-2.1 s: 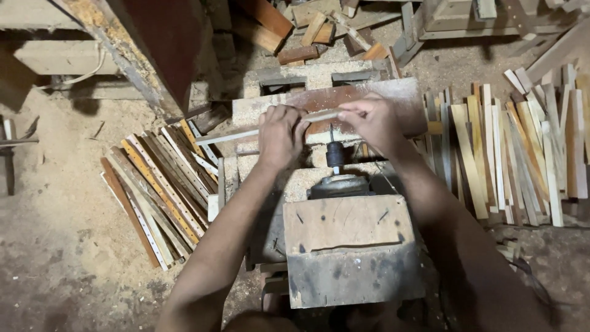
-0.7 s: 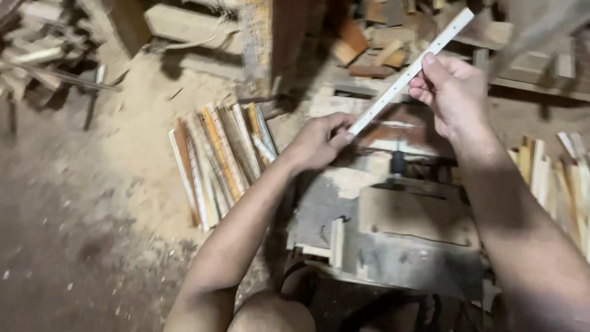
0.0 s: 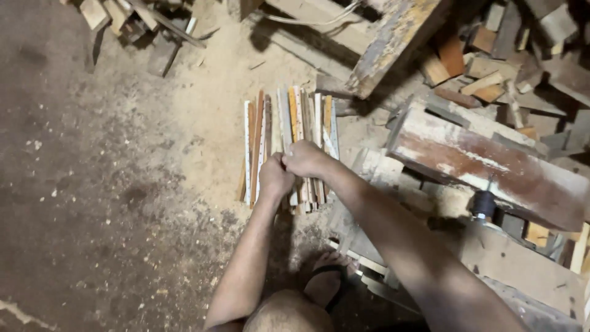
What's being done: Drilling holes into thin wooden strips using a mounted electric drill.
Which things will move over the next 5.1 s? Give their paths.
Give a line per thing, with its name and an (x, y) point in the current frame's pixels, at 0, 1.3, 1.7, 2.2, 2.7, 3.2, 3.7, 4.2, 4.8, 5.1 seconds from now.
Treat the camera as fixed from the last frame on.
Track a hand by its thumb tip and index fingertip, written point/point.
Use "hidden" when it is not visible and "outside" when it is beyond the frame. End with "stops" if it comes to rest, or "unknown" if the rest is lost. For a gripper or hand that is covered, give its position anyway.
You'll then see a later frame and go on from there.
gray wooden strip: hidden hidden (563, 249) outside outside (553, 195) (569, 198) (577, 199) (578, 203) (575, 207)
left hand: (289, 164)/(289, 162) outside outside/(574, 292) outside (559, 170)/(563, 161) (478, 161)/(477, 158) (483, 170)/(490, 166) (490, 172)/(494, 169) (492, 175)/(491, 173) (486, 180)/(482, 179)
right hand: (282, 167)/(289, 165) (555, 282)/(558, 278) (529, 275)/(527, 273) outside outside (537, 198)/(546, 185) (520, 188)/(535, 184) (533, 191)/(547, 187) (531, 191)/(545, 188) (524, 192)/(540, 189)

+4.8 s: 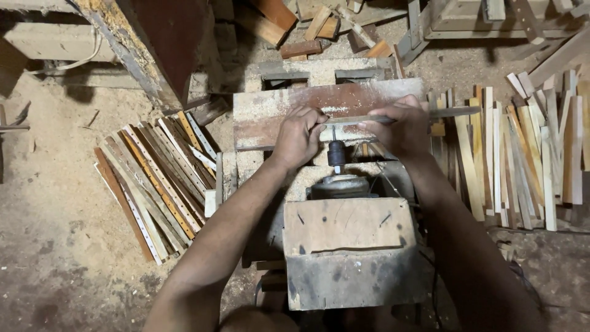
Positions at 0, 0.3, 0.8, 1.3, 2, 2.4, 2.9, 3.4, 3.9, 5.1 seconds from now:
gray wooden strip: (400, 115) (399, 120) (389, 115) (388, 117) (373, 113) (373, 115) (372, 119) (363, 116) (361, 118) (350, 115)
left hand: (324, 125)/(324, 124) (325, 132)/(322, 132) (320, 122)/(317, 120) (320, 126)/(316, 124) (307, 125)/(304, 121) (308, 125)/(303, 123) (307, 130)/(302, 128) (315, 125)/(311, 121) stops
right hand: (360, 124)/(369, 115) (352, 129)/(365, 119) (350, 122)/(357, 112) (349, 125)/(356, 115) (362, 124)/(376, 108) (363, 123)/(376, 109) (363, 125)/(375, 113) (352, 122)/(363, 111) (352, 122)/(362, 112) (360, 123)/(371, 109)

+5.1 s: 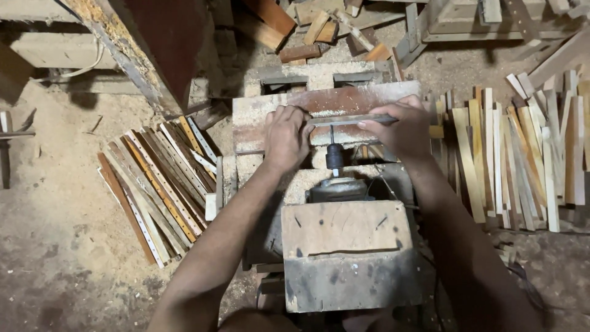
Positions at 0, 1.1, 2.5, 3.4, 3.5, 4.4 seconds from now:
gray wooden strip: (348, 119) (336, 119) (325, 119) (319, 126) (319, 127) (308, 123)
left hand: (312, 129)/(307, 126) (300, 130)/(295, 126) (297, 127)/(295, 123) (310, 132)/(306, 128) stops

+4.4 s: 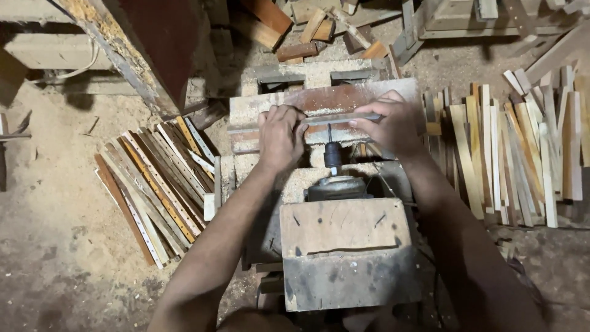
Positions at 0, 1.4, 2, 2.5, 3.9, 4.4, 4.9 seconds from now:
gray wooden strip: (305, 122) (295, 123) (294, 128) (293, 130) (281, 131) (271, 124) (271, 127)
right hand: (352, 122)/(356, 113) (349, 123)/(350, 114) (348, 125)/(349, 116) (347, 130)/(349, 119) (350, 127)/(349, 120) (341, 123)/(339, 112) (341, 125)/(339, 115)

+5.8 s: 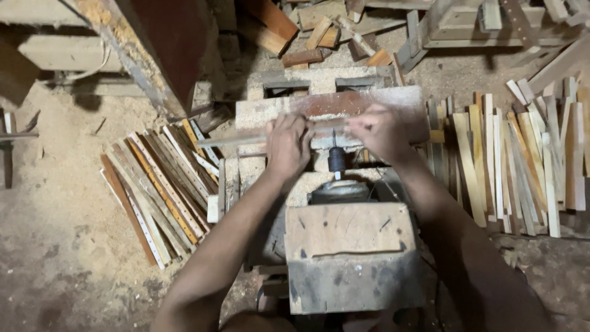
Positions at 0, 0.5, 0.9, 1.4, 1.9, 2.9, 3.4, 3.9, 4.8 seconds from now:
gray wooden strip: (276, 134) (273, 129) (131, 132) (122, 198) (132, 205) hidden hidden hidden hidden
orange wooden strip: hidden hidden hidden hidden hidden hidden hidden (498, 190) (462, 144)
white and brown strip with holes: (136, 219) (136, 219) (136, 219) (136, 219) (108, 227) (92, 240) stops
left hand: (314, 133)/(310, 132) (265, 150)/(265, 136) (140, 187)/(138, 164) (145, 211)/(122, 205) (134, 217)/(107, 215) (441, 135)/(433, 103) (480, 202)/(469, 186) (491, 213)/(485, 194) (358, 111)/(357, 107)
right hand: (349, 129)/(345, 124) (317, 119)/(309, 112) (139, 136)/(141, 148) (130, 226)/(127, 204) (139, 226)/(127, 205) (456, 144)/(463, 101) (452, 207)/(449, 197) (513, 204)/(506, 194) (550, 151)/(545, 144)

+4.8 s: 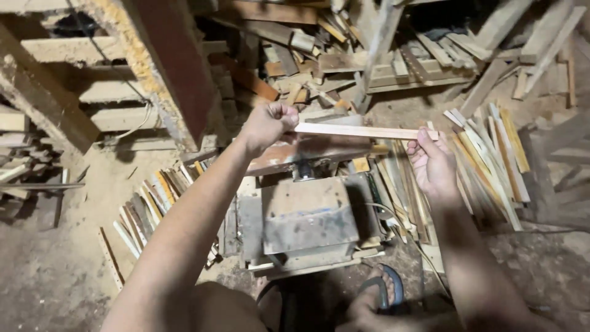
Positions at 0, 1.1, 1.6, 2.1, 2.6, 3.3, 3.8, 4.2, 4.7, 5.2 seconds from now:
orange wooden strip: (366, 132) (335, 136) (340, 134) (341, 134) (342, 136) (341, 136) (337, 138) (335, 139) (335, 140) (325, 138)
left hand: (297, 117)/(298, 117) (292, 150)/(293, 145) (293, 150)/(296, 145) (296, 151)/(295, 146) (297, 152)/(295, 149) (297, 149)/(296, 143) (293, 151)/(290, 150) (293, 152)/(290, 151) (293, 153)/(289, 153) (284, 152)/(280, 151)
right hand: (421, 130)/(422, 129) (315, 144)/(319, 130) (311, 145)/(317, 134) (311, 142)/(318, 135) (314, 145)/(320, 140) (309, 144)/(317, 139) (308, 148)/(314, 140) (309, 149)/(315, 143) (306, 150)/(313, 142) (318, 147)/(327, 137)

